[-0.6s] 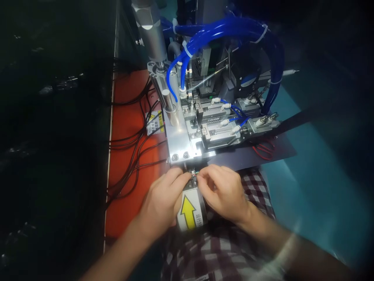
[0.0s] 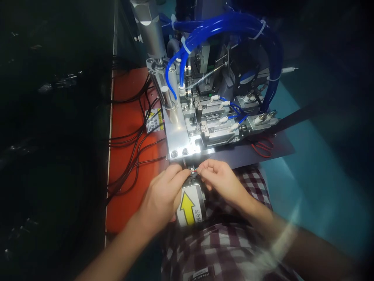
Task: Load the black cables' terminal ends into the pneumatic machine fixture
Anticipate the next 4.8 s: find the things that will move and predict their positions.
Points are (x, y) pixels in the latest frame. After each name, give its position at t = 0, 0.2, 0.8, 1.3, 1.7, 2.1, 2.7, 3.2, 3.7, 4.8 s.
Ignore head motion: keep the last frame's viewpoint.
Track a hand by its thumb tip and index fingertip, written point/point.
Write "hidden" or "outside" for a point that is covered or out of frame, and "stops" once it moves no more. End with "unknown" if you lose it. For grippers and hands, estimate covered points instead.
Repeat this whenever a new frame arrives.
black cable with stripped wire ends: (111, 233) (109, 233) (109, 235) (107, 239) (105, 224) (106, 213) (101, 202) (108, 204) (109, 201) (107, 191)
left hand: (181, 180)/(191, 173) (181, 179)/(191, 173) (182, 180)/(191, 174) (170, 183)/(184, 177) (175, 179)/(186, 176) (174, 179)/(185, 177) (147, 187)/(157, 184) (143, 194)/(156, 178) (143, 193)/(158, 179) (127, 204)/(146, 182)
right hand: (199, 169)/(200, 175) (197, 165)/(198, 171) (195, 164)/(200, 174) (195, 165)/(199, 175) (196, 166)/(199, 175) (198, 163)/(200, 177) (196, 166)/(200, 175) (196, 167)/(200, 176) (223, 173)/(226, 185) (238, 220)/(243, 225)

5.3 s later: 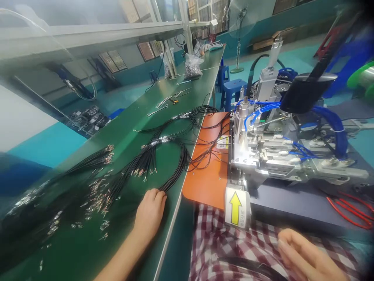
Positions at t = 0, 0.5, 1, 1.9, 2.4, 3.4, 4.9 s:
black cable with stripped wire ends: (167, 187) (169, 187) (173, 179) (183, 189) (193, 189) (197, 186) (197, 186)
left hand: (164, 195)/(165, 196) (166, 192)/(166, 193) (168, 176)/(171, 174) (205, 200)/(207, 190) (234, 195)/(239, 196) (246, 186)/(244, 189) (247, 187)/(243, 192)

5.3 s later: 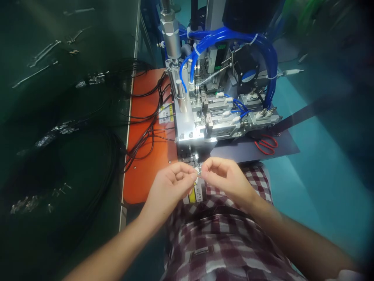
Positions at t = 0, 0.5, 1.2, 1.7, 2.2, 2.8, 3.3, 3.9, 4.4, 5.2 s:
black cable with stripped wire ends: (129, 205) (130, 205) (129, 203) (129, 204) (128, 203) (130, 195) (131, 190) stops
left hand: (198, 174)/(196, 179) (203, 182)/(199, 187) (197, 171)/(194, 177) (197, 169)/(194, 177) (198, 168)/(193, 177) (190, 163)/(199, 162) (185, 161)/(195, 157) stops
right hand: (201, 174)/(204, 178) (202, 176)/(204, 181) (197, 169)/(201, 174) (198, 169)/(201, 174) (200, 163)/(208, 175) (201, 153)/(206, 163) (199, 150)/(203, 159) stops

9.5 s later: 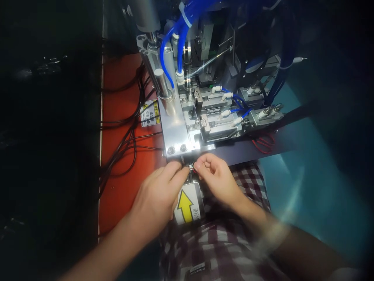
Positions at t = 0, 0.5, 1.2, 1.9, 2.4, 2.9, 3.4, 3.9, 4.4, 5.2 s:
black cable with stripped wire ends: (103, 236) (102, 237) (101, 237) (101, 237) (100, 238) (100, 239) (101, 239) (97, 242) (85, 248) (99, 200)
left hand: (179, 180)/(188, 171) (177, 179)/(186, 171) (176, 180)/(188, 171) (178, 179)/(188, 171) (176, 180)/(187, 171) (176, 180)/(186, 171) (172, 178)/(182, 172) (172, 181)/(182, 173) (144, 196)/(149, 190) (136, 202)/(152, 177)
right hand: (193, 163)/(199, 170) (195, 172)/(197, 178) (195, 163)/(196, 167) (198, 160)/(198, 167) (194, 162)/(198, 170) (194, 163)/(197, 171) (196, 162)/(199, 171) (193, 162)/(199, 171) (195, 164)/(200, 172) (227, 178)/(219, 184)

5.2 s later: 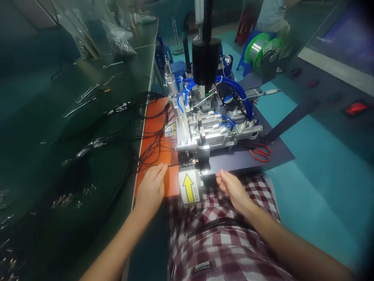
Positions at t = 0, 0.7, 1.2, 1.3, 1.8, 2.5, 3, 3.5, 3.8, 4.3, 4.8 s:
black cable with stripped wire ends: (140, 172) (139, 156) hidden hidden hidden hidden hidden hidden hidden hidden hidden
black cable with stripped wire ends: hidden hidden (112, 198) (112, 201) (131, 182) (129, 197) (139, 191) (141, 187) stops
left hand: (158, 179)/(168, 165) (160, 154)/(168, 149) (115, 206)/(119, 203) (106, 209)/(111, 209) (127, 183)/(141, 176) (173, 193)/(180, 190) (192, 171)/(196, 169) (191, 169)/(195, 168) (191, 169)/(195, 168) (192, 170)/(192, 176) (192, 168)/(192, 174)
right hand: (218, 168)/(215, 177) (223, 192)/(229, 202) unknown

